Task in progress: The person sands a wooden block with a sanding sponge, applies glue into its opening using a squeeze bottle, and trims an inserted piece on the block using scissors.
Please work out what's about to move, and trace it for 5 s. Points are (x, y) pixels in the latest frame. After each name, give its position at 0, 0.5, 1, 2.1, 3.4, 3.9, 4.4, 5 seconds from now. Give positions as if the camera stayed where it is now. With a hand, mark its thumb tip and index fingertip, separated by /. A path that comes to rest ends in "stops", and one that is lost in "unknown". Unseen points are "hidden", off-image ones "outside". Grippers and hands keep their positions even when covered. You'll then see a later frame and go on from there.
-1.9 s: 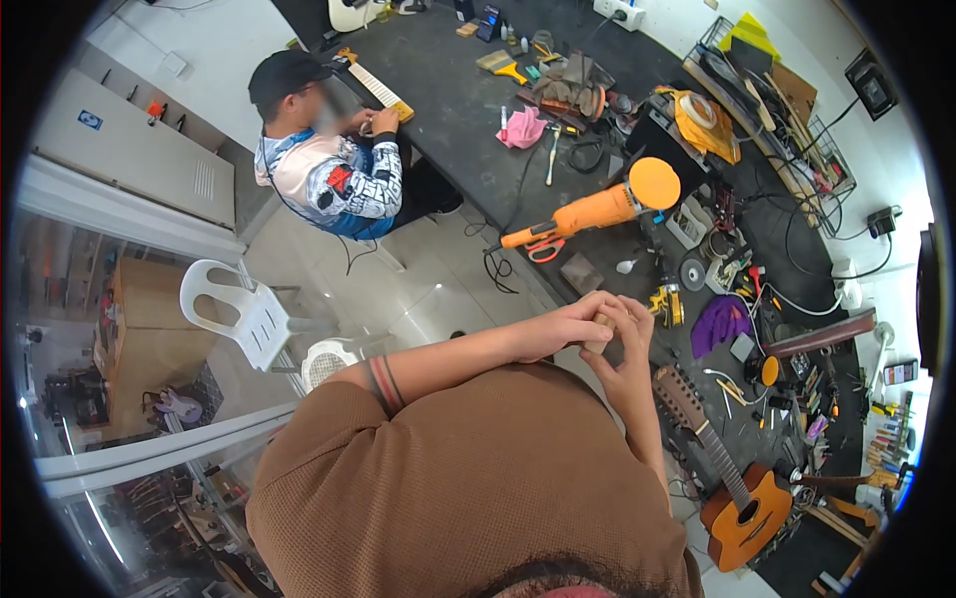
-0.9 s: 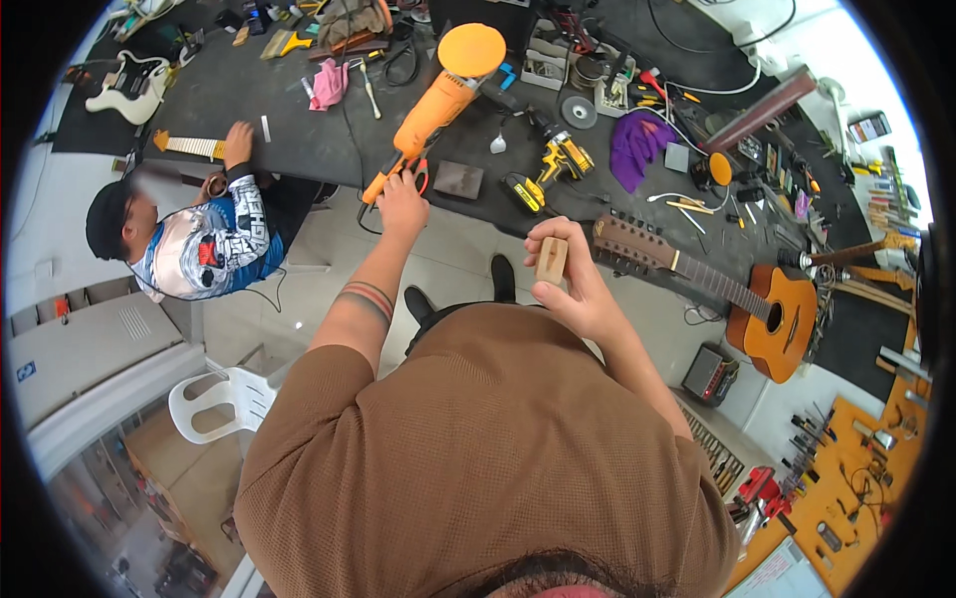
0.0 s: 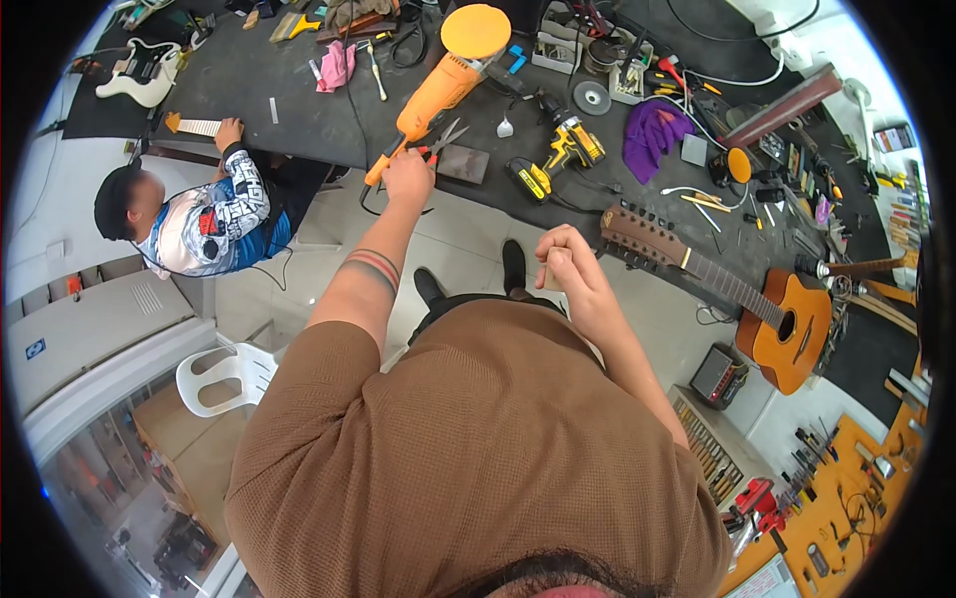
orange and gray scissors: (430, 152) (429, 153) (431, 152) (310, 288) (271, 297) (277, 283) (254, 301) (289, 306)
small wooden block: (557, 266) (559, 265) (566, 265) (414, 263) (307, 216) (333, 203) (362, 191) (345, 224)
left hand: (423, 167)/(412, 159) (430, 168)/(408, 161) (432, 169)/(405, 152) (324, 275)/(333, 263) (295, 327)/(300, 297) (304, 277)/(320, 249) (298, 285)/(299, 276) (356, 294)/(335, 240)
right hand: (554, 255)/(538, 261) (542, 271)/(542, 261) (547, 274)/(549, 262) (402, 301)/(397, 262) (287, 252)/(296, 250) (324, 242)/(331, 238) (371, 236)/(332, 201) (362, 268)/(320, 232)

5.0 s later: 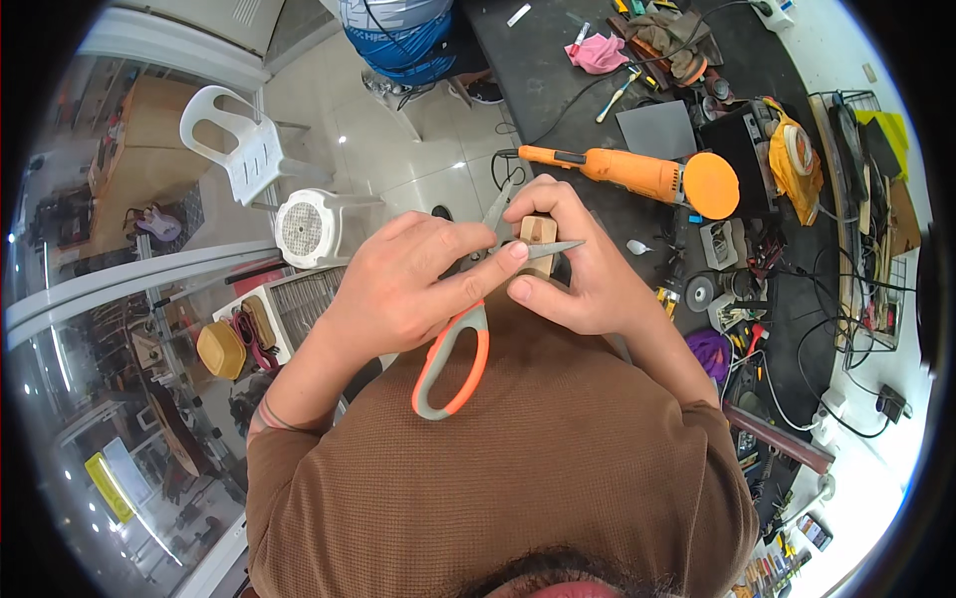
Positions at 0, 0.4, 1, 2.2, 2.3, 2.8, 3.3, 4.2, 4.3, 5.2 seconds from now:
orange and gray scissors: (462, 296) (470, 307) (470, 312) (489, 331) (489, 334) (495, 335) (495, 334) (497, 341) (498, 335) (401, 242)
small wooden block: (536, 245) (530, 254) (528, 259) (535, 274) (535, 275) (541, 282) (542, 290) (543, 292) (545, 290) (571, 249)
left hand: (470, 288)/(520, 251) (473, 288)/(519, 255) (473, 289)/(519, 259) (481, 311)/(522, 280) (487, 313)/(524, 283) (488, 316)/(528, 284) (479, 315)/(519, 287) (489, 321)/(531, 293) (487, 318)/(530, 288) (448, 238)/(445, 224)
right hand: (508, 290)/(510, 220) (528, 280)/(507, 230) (523, 286)/(504, 237) (520, 299)/(519, 259) (519, 303)/(517, 259) (531, 307)/(525, 267) (525, 306)/(525, 274) (527, 315)/(530, 285) (526, 311)/(527, 283) (560, 252)/(549, 230)

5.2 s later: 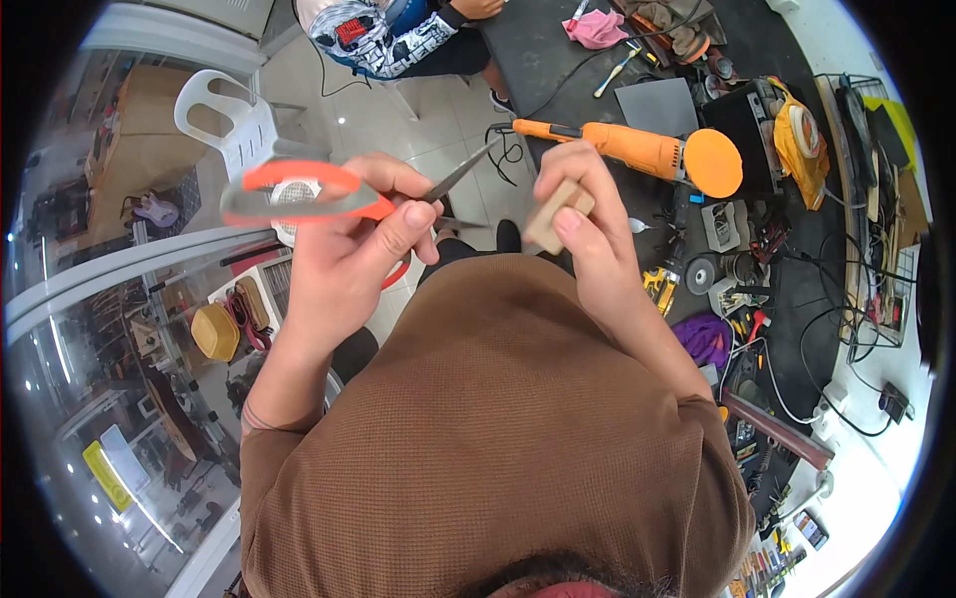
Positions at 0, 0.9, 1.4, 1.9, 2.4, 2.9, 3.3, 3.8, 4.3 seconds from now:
orange and gray scissors: (373, 208) (458, 257) (466, 267) (463, 256) (462, 251) (459, 249) (460, 258) (472, 260) (487, 261)
small wooden block: (559, 217) (522, 229) (525, 241) (532, 226) (533, 221) (527, 223) (530, 230) (539, 247) (545, 250)
left hand: (423, 203)/(421, 189) (486, 206)/(499, 231) (494, 219)/(499, 243) (488, 211)/(492, 235) (496, 189)/(509, 223) (494, 192)/(499, 221) (496, 199)/(496, 228) (510, 215)/(510, 236) (522, 211)/(525, 237)
right hand: (547, 219)/(536, 197) (517, 253)/(505, 186) (525, 255)/(514, 198) (519, 258)/(517, 177) (520, 256)/(510, 180) (511, 258)/(505, 188) (516, 258)/(514, 199) (534, 261)/(524, 212) (544, 251)/(530, 210)

